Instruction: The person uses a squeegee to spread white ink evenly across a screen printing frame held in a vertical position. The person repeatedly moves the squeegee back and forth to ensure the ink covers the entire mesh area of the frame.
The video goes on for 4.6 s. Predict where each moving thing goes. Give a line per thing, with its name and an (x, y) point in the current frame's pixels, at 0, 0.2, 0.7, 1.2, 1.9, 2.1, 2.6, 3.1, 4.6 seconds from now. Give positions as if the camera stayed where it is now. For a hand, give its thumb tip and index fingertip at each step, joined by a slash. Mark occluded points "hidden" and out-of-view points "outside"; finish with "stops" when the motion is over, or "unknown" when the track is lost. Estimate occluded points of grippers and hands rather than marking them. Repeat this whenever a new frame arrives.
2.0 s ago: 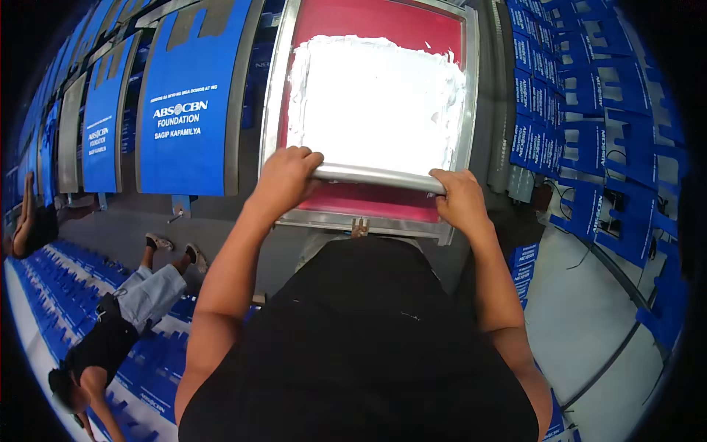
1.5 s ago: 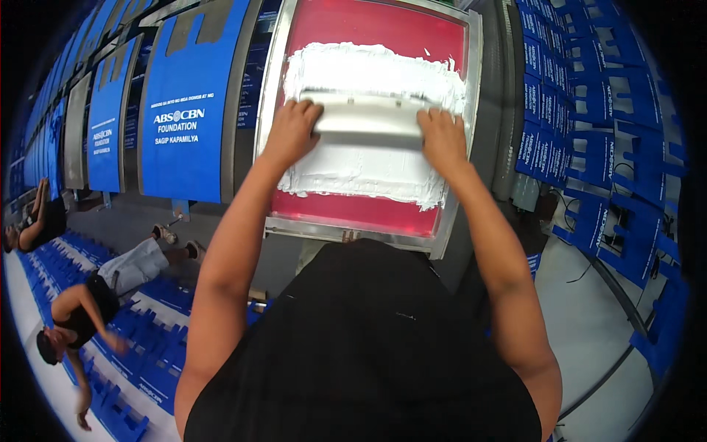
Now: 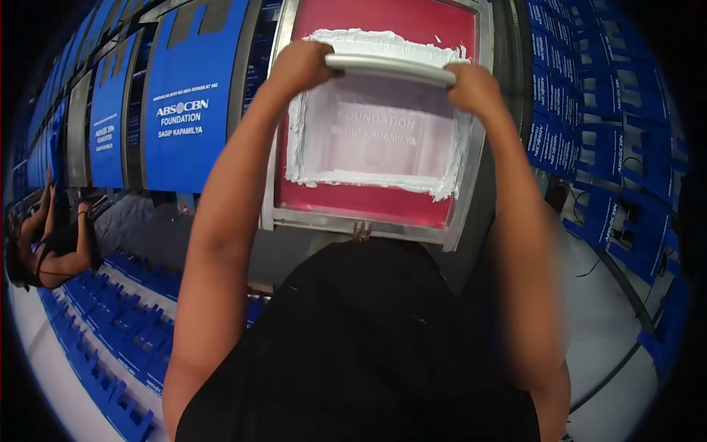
metal squeegee: (390, 67) (377, 171) (381, 120) (385, 73) (386, 53) (379, 23) (367, 28) (377, 200) (564, 203)
screen printing frame with red mesh: (380, 113) (380, 113) (380, 113) (380, 113) (380, 113) (380, 113) (379, 111) (382, 104) (553, 175)
left hand: (334, 82)/(328, 68) (315, 165)/(315, 149) (322, 124)/(319, 109) (328, 88)/(325, 71) (331, 61)/(320, 40) (318, 105)/(298, 94) (367, 249)/(364, 260) (369, 239)/(364, 254) (514, 170)/(497, 150)
right hand: (456, 99)/(445, 80) (447, 177)/(436, 158) (451, 145)/(442, 127) (453, 109)/(442, 91) (456, 72)/(442, 58) (464, 51)/(455, 41) (424, 45)/(407, 31) (411, 214)/(400, 194) (593, 245)/(595, 231)

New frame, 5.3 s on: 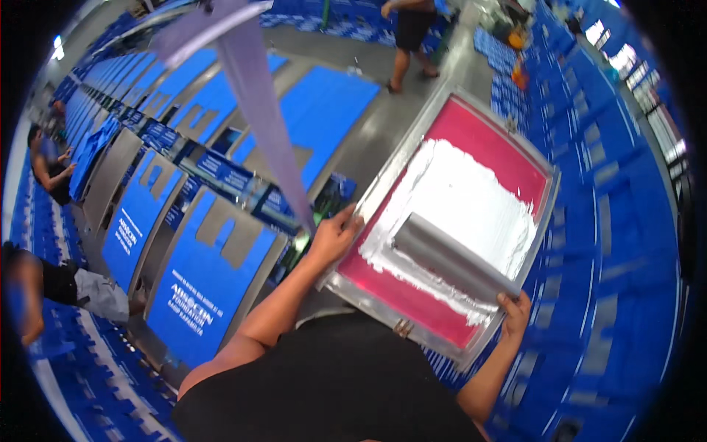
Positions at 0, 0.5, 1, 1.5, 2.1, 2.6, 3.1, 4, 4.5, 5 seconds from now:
metal squeegee: (455, 259) (459, 257) (457, 271) (407, 250) (361, 253) (349, 252) (350, 247) (328, 261) (397, 247) (314, 259)
screen printing frame with red mesh: (453, 227) (456, 222) (451, 247) (385, 249) (345, 262) (336, 261) (341, 258) stops
left hand: (360, 220)/(353, 207) (353, 243)/(348, 228) (356, 291)/(348, 278) (374, 329)/(363, 326) (378, 323)/(372, 324) (373, 322)/(367, 325) (374, 317)/(367, 319) (341, 293)/(327, 293) (407, 280)/(398, 280) (331, 289)/(325, 293)
right hand: (500, 297)/(507, 285) (500, 288)/(505, 278) (498, 291)/(500, 280) (445, 218)/(436, 211) (366, 209)/(356, 206) (352, 206)/(341, 202) (355, 202)/(344, 200) (322, 218)/(316, 225) (395, 201)/(386, 209) (318, 213)/(308, 221)

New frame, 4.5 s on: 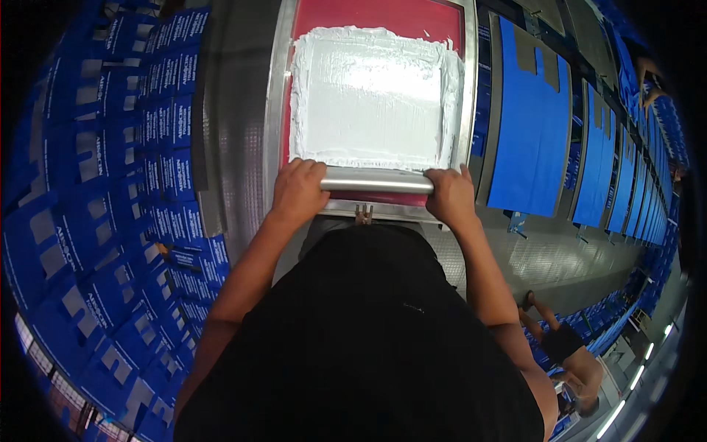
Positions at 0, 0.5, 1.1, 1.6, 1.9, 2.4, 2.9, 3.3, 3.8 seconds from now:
metal squeegee: (376, 181) (382, 63) (383, 59) (383, 62) (371, 180) (377, 145) (381, 45) (367, 29) (366, 66)
left hand: (319, 190)/(323, 174) (332, 76)/(326, 67) (336, 72)/(329, 61) (335, 75)/(327, 65) (311, 175)/(319, 163) (320, 138)/(318, 125) (331, 53)/(325, 37) (352, 221)/(343, 232) (372, 227)/(370, 242)
right hand: (439, 192)/(430, 178) (442, 88)/(432, 74) (443, 83)/(434, 71) (442, 87)/(432, 72) (437, 179)/(425, 168) (444, 150)/(432, 136) (445, 60)/(430, 46) (439, 49)/(426, 30) (423, 77)/(403, 61)

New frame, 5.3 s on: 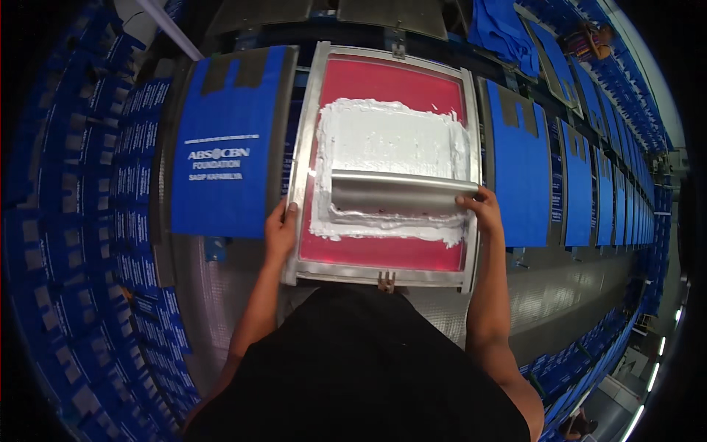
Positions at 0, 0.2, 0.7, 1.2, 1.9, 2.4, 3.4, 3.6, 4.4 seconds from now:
metal squeegee: (402, 191) (405, 184) (403, 184) (403, 185) (423, 196) (408, 228) (408, 245) (406, 149) (407, 180)
left hand: (293, 204)/(289, 197) (300, 201)/(296, 193) (299, 193)/(293, 188) (303, 198)/(296, 191) (367, 187)/(371, 178) (352, 230)/(357, 216) (354, 244)/(361, 231) (359, 158)/(359, 145) (358, 182)/(356, 169)
right hand: (458, 199)/(459, 187) (464, 196)/(465, 185) (459, 196)/(459, 187) (461, 197)/(462, 188) (471, 211)/(464, 197) (463, 232)/(455, 218) (457, 243)/(447, 233) (456, 170)/(447, 156) (461, 191)/(450, 179)

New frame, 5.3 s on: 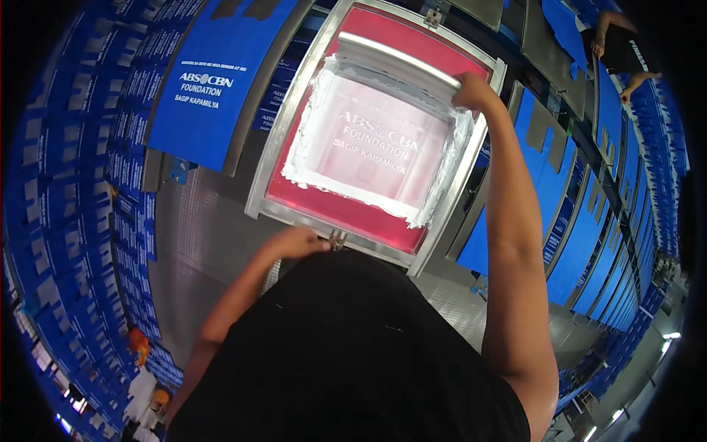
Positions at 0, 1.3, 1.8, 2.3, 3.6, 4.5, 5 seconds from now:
metal squeegee: (400, 64) (386, 157) (391, 163) (391, 163) (394, 167) (395, 144) (370, 224)
screen printing frame with red mesh: (378, 139) (384, 142) (391, 134) (388, 141) (384, 142) (395, 142) (395, 142)
left hand: (329, 242)/(317, 242) (284, 164)/(273, 169) (281, 154)/(280, 144) (279, 154)/(279, 145) (294, 149)/(286, 139) (342, 141)/(352, 128) (319, 212)/(324, 204)
right hand: (459, 102)/(451, 81) (437, 191)/(442, 185) (452, 195)/(456, 183) (450, 194)/(456, 183) (449, 198)/(453, 188) (446, 172)/(443, 157) (421, 243)/(419, 231)

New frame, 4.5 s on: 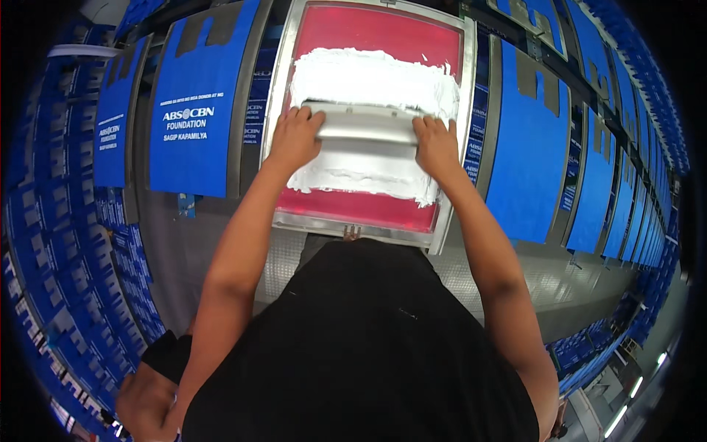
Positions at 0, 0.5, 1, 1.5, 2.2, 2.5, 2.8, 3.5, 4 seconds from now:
metal squeegee: (368, 125) (363, 211) (368, 114) (375, 81) (365, 175) (373, 111) (374, 51) (360, 64) (360, 187)
left hand: (314, 136)/(320, 120) (308, 212)/(311, 203) (317, 126)/(313, 109) (327, 97)/(319, 83) (309, 165)/(312, 149) (322, 118)/(321, 106) (321, 64)/(307, 37) (363, 251)/(358, 265) (358, 239)/(353, 253)
right hand: (428, 139)/(420, 125) (421, 219)/(416, 207) (434, 135)/(424, 119) (436, 109)/(428, 93) (434, 184)/(423, 163) (432, 134)/(425, 120) (449, 73)/(433, 54) (418, 79)/(401, 60) (412, 203)/(410, 179)

